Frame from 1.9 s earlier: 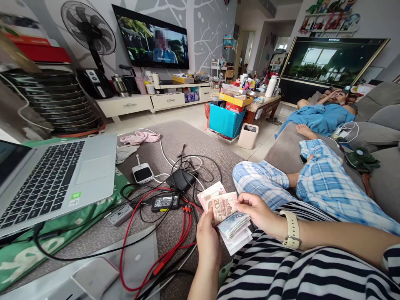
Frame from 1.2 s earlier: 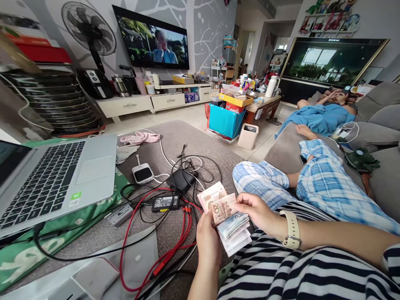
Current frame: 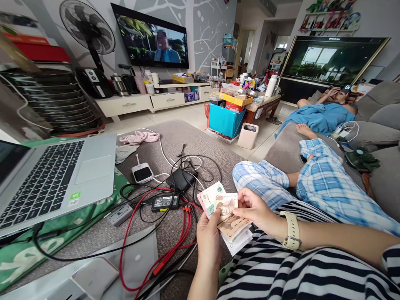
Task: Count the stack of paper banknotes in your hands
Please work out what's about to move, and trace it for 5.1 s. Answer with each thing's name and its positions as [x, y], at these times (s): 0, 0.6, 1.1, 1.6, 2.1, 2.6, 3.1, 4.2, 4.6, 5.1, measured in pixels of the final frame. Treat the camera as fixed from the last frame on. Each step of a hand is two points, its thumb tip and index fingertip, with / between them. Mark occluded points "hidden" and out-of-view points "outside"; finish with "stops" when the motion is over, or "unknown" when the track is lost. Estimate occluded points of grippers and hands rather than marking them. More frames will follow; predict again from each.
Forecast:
left hand: [222, 209]/[220, 203] [222, 209]/[220, 203] [216, 208]/[217, 203] [216, 209]/[218, 202] [216, 209]/[219, 203] [218, 208]/[218, 202] [223, 208]/[219, 202] [212, 205]/[215, 201] [214, 206]/[218, 200] [219, 208]/[218, 202]
right hand: [233, 212]/[238, 203] [234, 205]/[237, 210] [234, 203]/[238, 210] [235, 204]/[239, 211] [236, 203]/[238, 209] [234, 211]/[237, 208] [234, 208]/[234, 201] [233, 204]/[238, 208] [235, 203]/[239, 209] [238, 199]/[239, 211]

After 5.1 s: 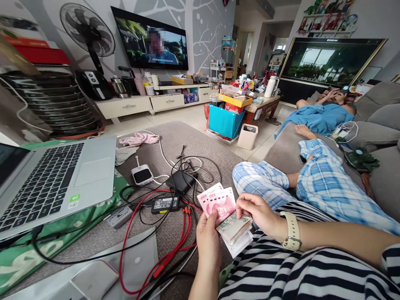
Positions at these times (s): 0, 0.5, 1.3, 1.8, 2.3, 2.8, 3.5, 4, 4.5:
left hand: [219, 209]/[218, 203] [222, 209]/[219, 203] [217, 209]/[218, 203] [211, 210]/[214, 206] [213, 210]/[217, 206] [214, 209]/[218, 207] [219, 207]/[223, 202] [220, 210]/[226, 207] [220, 210]/[221, 206]
right hand: [238, 200]/[239, 212] [236, 205]/[240, 200] [237, 202]/[240, 208] [238, 200]/[242, 209] [237, 201]/[241, 209] [235, 204]/[238, 208] [233, 211]/[235, 212] [245, 198]/[236, 204] [239, 202]/[239, 221]

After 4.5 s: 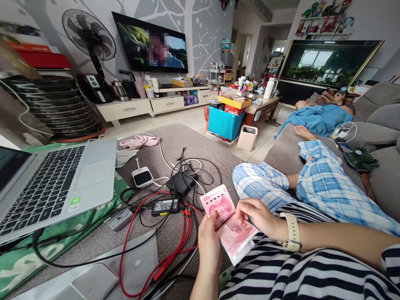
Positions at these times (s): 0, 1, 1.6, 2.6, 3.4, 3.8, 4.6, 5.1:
left hand: [220, 212]/[221, 207] [225, 213]/[223, 210] [212, 213]/[218, 208] [215, 213]/[220, 206] [219, 212]/[219, 207] [222, 213]/[220, 208] [220, 218]/[217, 212] [212, 213]/[219, 209]
right hand: [239, 204]/[239, 222] [237, 201]/[238, 208] [238, 201]/[242, 210] [238, 203]/[243, 212] [235, 208]/[241, 213] [233, 206]/[235, 206] [237, 201]/[240, 210] [235, 207]/[235, 215]

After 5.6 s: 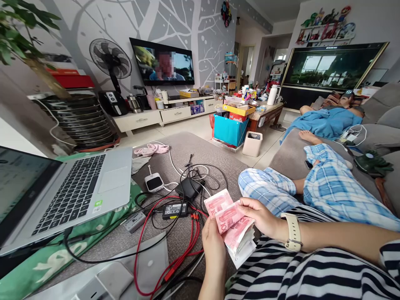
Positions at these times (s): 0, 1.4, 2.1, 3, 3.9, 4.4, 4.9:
left hand: [218, 215]/[223, 211] [225, 214]/[226, 208] [230, 214]/[228, 209] [223, 212]/[224, 207] [224, 213]/[225, 208] [226, 213]/[224, 210] [231, 215]/[226, 213]
right hand: [237, 207]/[237, 216] [245, 203]/[247, 215] [240, 211]/[242, 205] [243, 202]/[248, 211] [245, 203]/[248, 212] [246, 201]/[246, 213] [244, 202]/[246, 203]

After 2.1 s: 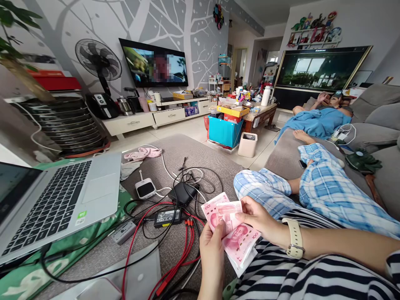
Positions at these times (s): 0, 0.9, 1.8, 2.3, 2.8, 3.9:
left hand: [225, 220]/[223, 215] [218, 218]/[219, 213] [218, 220]/[220, 214] [221, 220]/[219, 216] [226, 221]/[222, 219] [217, 219]/[221, 214]
right hand: [236, 217]/[238, 210] [238, 207]/[243, 216] [241, 208]/[244, 217] [241, 206]/[241, 218] [239, 207]/[242, 208] [239, 206]/[240, 213]

